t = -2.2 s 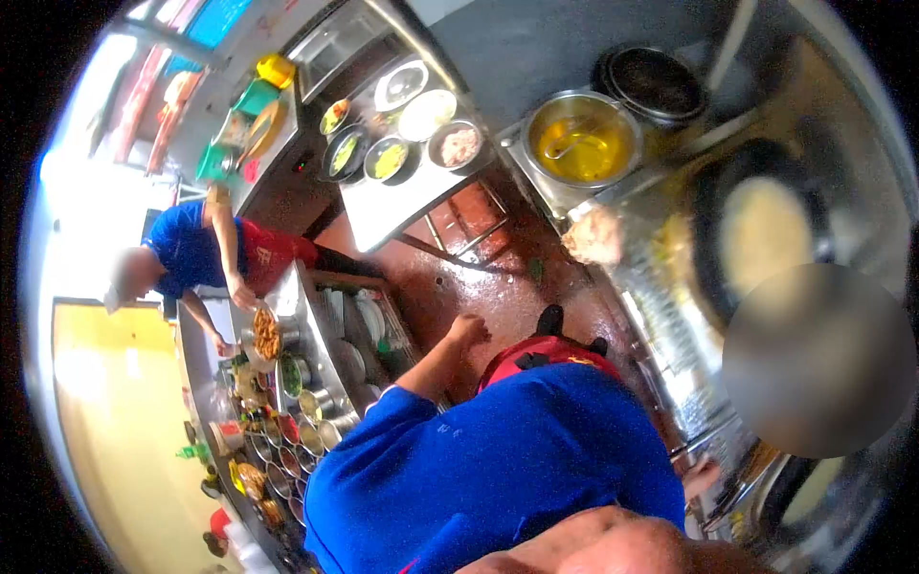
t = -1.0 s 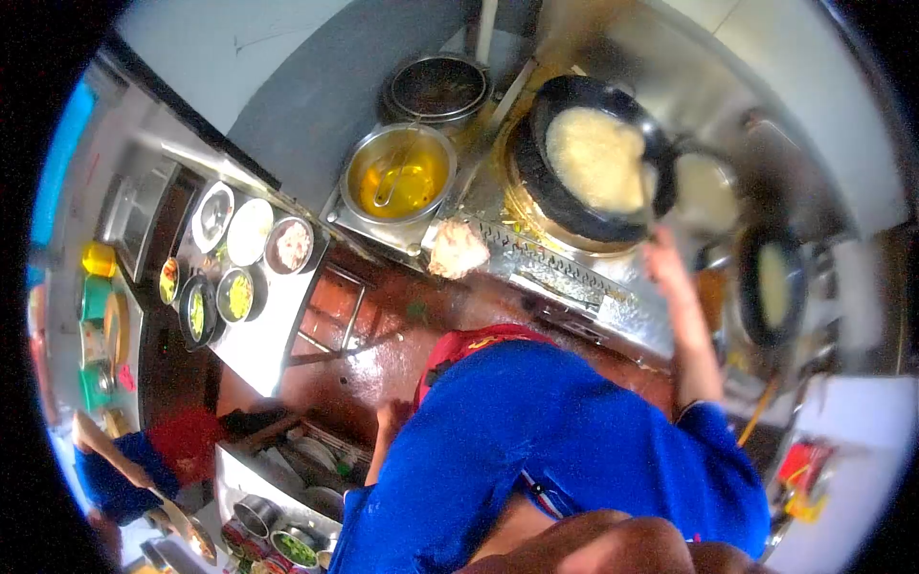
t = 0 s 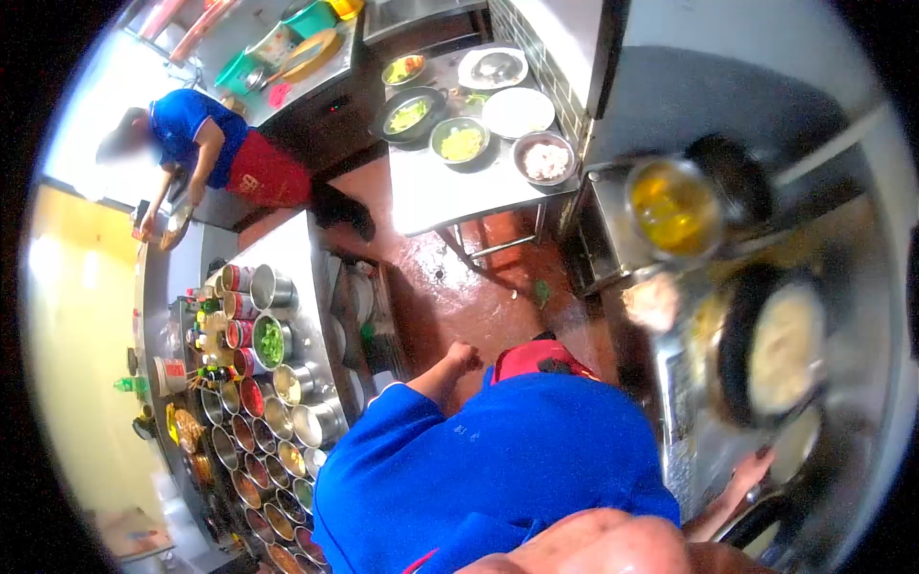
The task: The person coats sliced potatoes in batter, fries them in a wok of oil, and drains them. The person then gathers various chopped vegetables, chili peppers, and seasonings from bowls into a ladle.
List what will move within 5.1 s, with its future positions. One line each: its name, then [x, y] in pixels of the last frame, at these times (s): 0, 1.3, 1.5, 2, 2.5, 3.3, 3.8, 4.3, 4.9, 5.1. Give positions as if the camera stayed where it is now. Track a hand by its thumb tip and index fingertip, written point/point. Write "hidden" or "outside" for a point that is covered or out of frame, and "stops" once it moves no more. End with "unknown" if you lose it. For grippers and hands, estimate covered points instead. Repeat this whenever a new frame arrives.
long-handled steel ladle: [794, 412] [796, 399] [739, 471] [722, 454] stops
steel bowl for mixed vegetables: [404, 69] [404, 69] [404, 69] [404, 69] [403, 69] [384, 77] [580, 333] [683, 486] [713, 524] [722, 531]
sliced green and orange vegetables: [404, 69] [404, 69] [404, 69] [404, 69] [402, 68] [383, 77] [586, 343] [687, 504] [717, 545] [726, 552]
left hand: [477, 347]/[477, 352] [478, 346]/[473, 342] [463, 344]/[460, 342] [435, 214]/[436, 219] [378, 77]/[382, 77] [372, 93]/[377, 93] [552, 351]/[566, 341] [674, 502]/[685, 499] [711, 543]/[720, 539] [717, 553]/[726, 547]
right hand: [753, 453]/[772, 443] [732, 461]/[758, 454] [705, 487]/[727, 488] [672, 475]/[689, 483] [617, 394]/[630, 402] [577, 463]/[587, 464] [544, 543]/[549, 545] outside outside outside

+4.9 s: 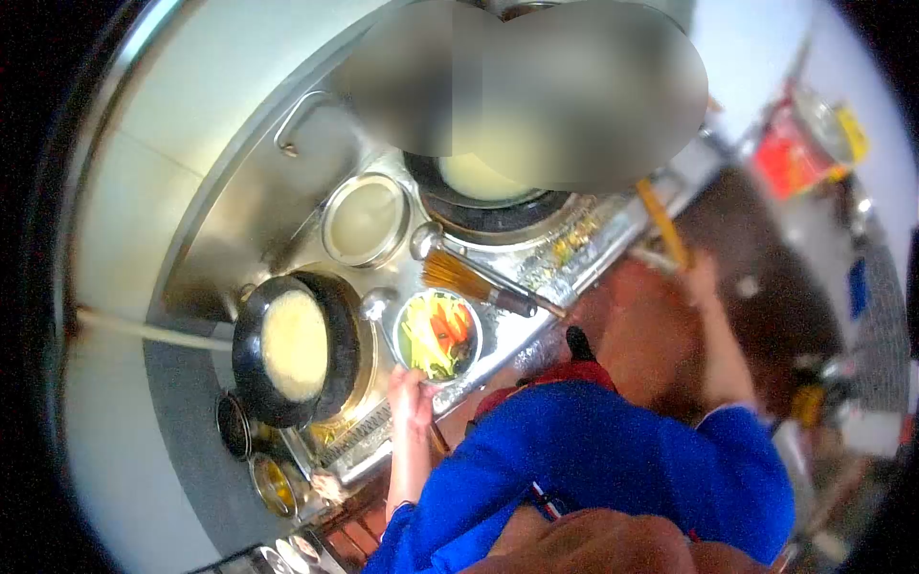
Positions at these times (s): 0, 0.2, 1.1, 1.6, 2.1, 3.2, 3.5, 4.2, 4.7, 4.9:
steel bowl for mixed vegetables: [438, 334] [441, 308] [455, 140] [434, 146] [472, 131] [444, 264] [414, 477] outside outside outside
sliced green and orange vegetables: [437, 334] [440, 303] [471, 127] [499, 121] [499, 121] hidden hidden hidden hidden hidden
wooden-handled strainer: [659, 220] [653, 205] [564, 139] [560, 146] [565, 145] [579, 177] [579, 177] hidden hidden hidden
left hand: [424, 371]/[421, 350] [434, 343]/[426, 325] [442, 140]/[437, 137] [430, 126]/[429, 119] [456, 138]/[457, 128] [445, 304]/[439, 297] [432, 502]/[425, 497] outside outside outside
right hand: [677, 270]/[694, 250] [665, 243]/[673, 229] [603, 157]/[585, 147] [599, 163]/[589, 156] [602, 166]/[589, 155] [566, 256]/[553, 246] [464, 464]/[450, 458] [375, 559]/[370, 557] [340, 545]/[336, 541] [340, 544]/[335, 539]

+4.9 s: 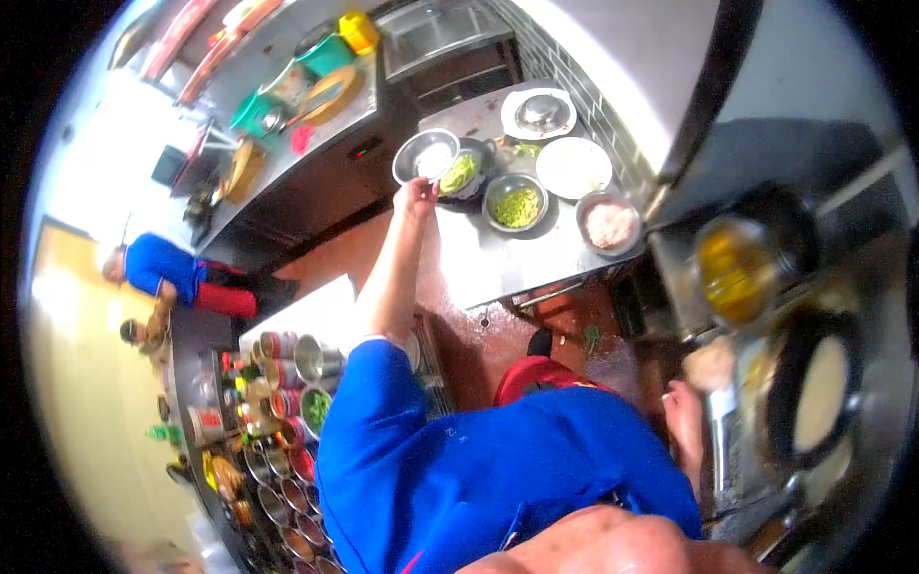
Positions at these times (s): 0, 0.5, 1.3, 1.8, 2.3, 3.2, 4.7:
long-handled steel ladle: [754, 502] [754, 502] [754, 502] [754, 502] [754, 502] [762, 492] [797, 457]
steel bowl for mixed vegetables: [427, 159] [461, 113] [471, 118] stops
steel bowl of green vegetable sticks: [459, 174] [459, 174] [457, 169] [452, 183] [633, 394] [721, 419] [671, 378]
left hand: [424, 179]/[422, 179] [454, 126]/[454, 126] [438, 180]/[432, 183] [432, 206]/[435, 200] [601, 398]/[609, 386] [693, 413]/[702, 407] [635, 388]/[638, 376]
right hand: [667, 397]/[671, 384] [637, 382]/[645, 374] [624, 362]/[629, 350] [620, 393]/[625, 380] [660, 430]/[661, 419] [713, 510]/[726, 515] [785, 487]/[787, 479]

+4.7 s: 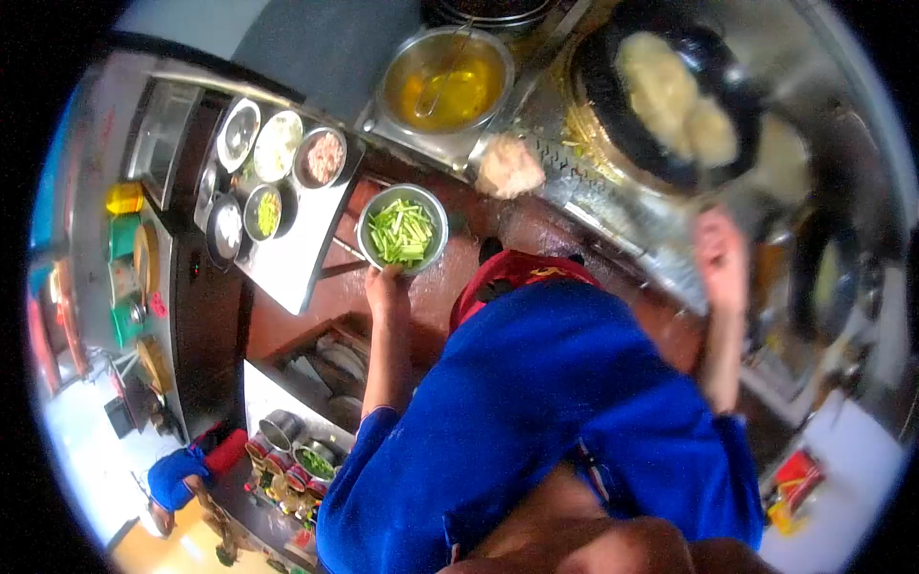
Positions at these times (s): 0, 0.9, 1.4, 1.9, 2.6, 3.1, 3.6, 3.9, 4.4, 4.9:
long-handled steel ladle: [711, 169] [707, 149] [704, 133] [693, 119] [710, 140] [721, 136] [756, 136] [710, 158] [706, 139] [740, 150]
steel bowl of green vegetable sticks: [402, 230] [415, 226] [413, 227] [419, 230] [463, 221] [470, 222] [472, 220] [472, 221] [479, 220] [480, 220]
battered potato slices: [668, 98] [660, 75] [642, 50] [689, 63] [677, 92] [678, 78] [692, 75] [674, 81] [682, 78] [679, 89]
left hand: [398, 264]/[394, 251] [401, 264]/[402, 244] [395, 266]/[398, 244] [400, 267]/[402, 245] [448, 258]/[451, 236] [448, 256]/[453, 234] stops
right hand: [715, 217]/[715, 204] [733, 231]/[759, 203] [702, 271]/[724, 222] [738, 335]/[759, 269] [713, 193]/[720, 159] [772, 313]/[778, 260] [727, 219]/[750, 192] [712, 216]/[718, 195] [705, 285]/[718, 249] [745, 326]/[764, 271]

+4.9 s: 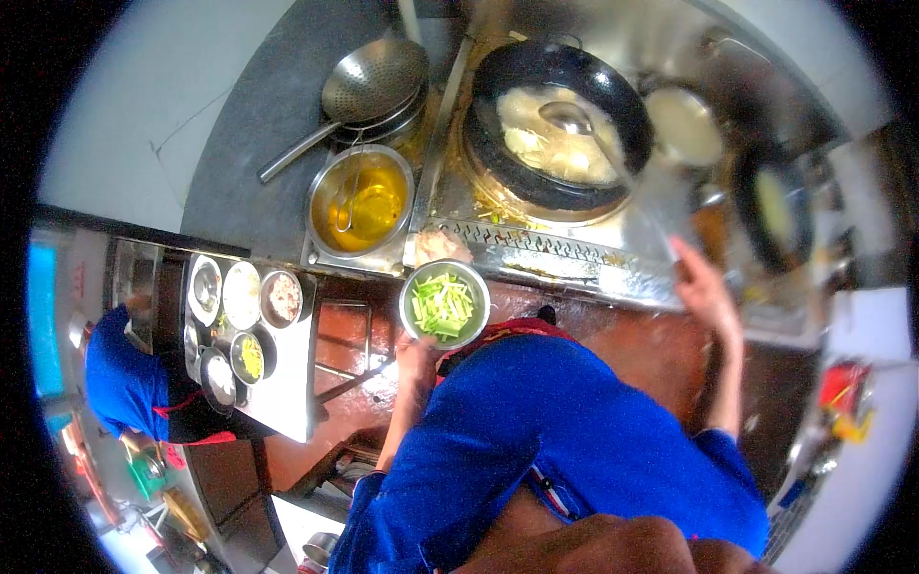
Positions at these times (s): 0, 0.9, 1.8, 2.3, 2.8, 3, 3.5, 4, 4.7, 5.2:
long-handled steel ladle: [615, 162] [590, 166] [609, 140] [598, 176] [599, 157] [595, 166] [623, 138] [596, 163] [624, 117] [582, 150]
right hand: [677, 286]/[670, 240] [624, 227]/[623, 200] [650, 231]/[651, 195] [631, 234]/[627, 209] [658, 271]/[655, 227] [660, 266]/[655, 221] [624, 204]/[631, 176] [640, 251]/[639, 216] [640, 198]/[645, 165] [638, 242]/[633, 201]

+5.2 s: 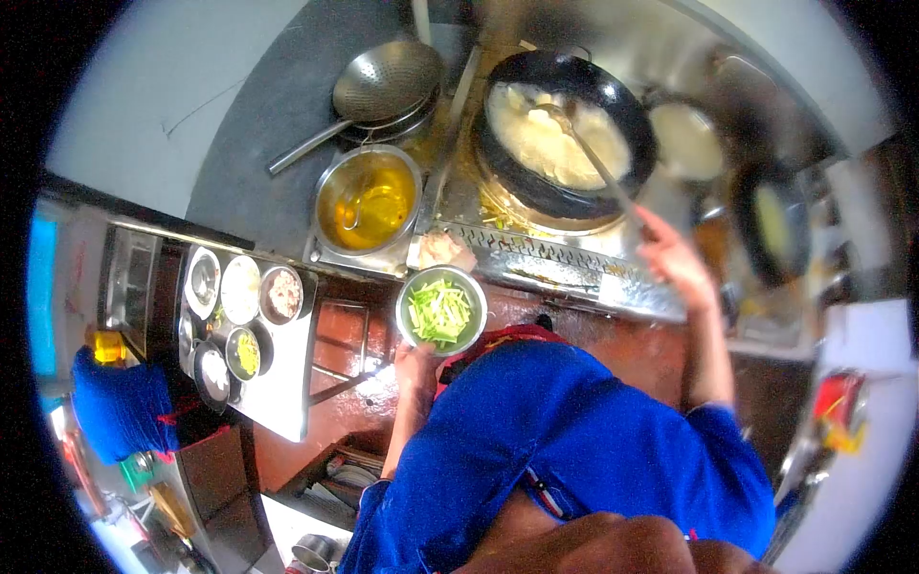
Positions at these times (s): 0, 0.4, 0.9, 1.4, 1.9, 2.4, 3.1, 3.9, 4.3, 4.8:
long-handled steel ladle: [592, 158] [625, 163] [629, 148] [592, 176] [588, 168] [640, 151] [591, 170] [610, 146] [598, 171] [572, 159]
battered potato slices: [553, 138] [571, 134] [568, 125] [555, 132] [559, 132] [571, 130] [554, 137] [563, 126] [562, 128] [547, 128]
right hand: [644, 252]/[640, 211] [717, 293]/[705, 241] [652, 244]/[658, 208] [617, 227]/[617, 207] [647, 276]/[642, 233] [652, 236]/[657, 197] [640, 281]/[639, 240] [644, 231]/[645, 192] [613, 216]/[616, 197] [627, 268]/[626, 220]

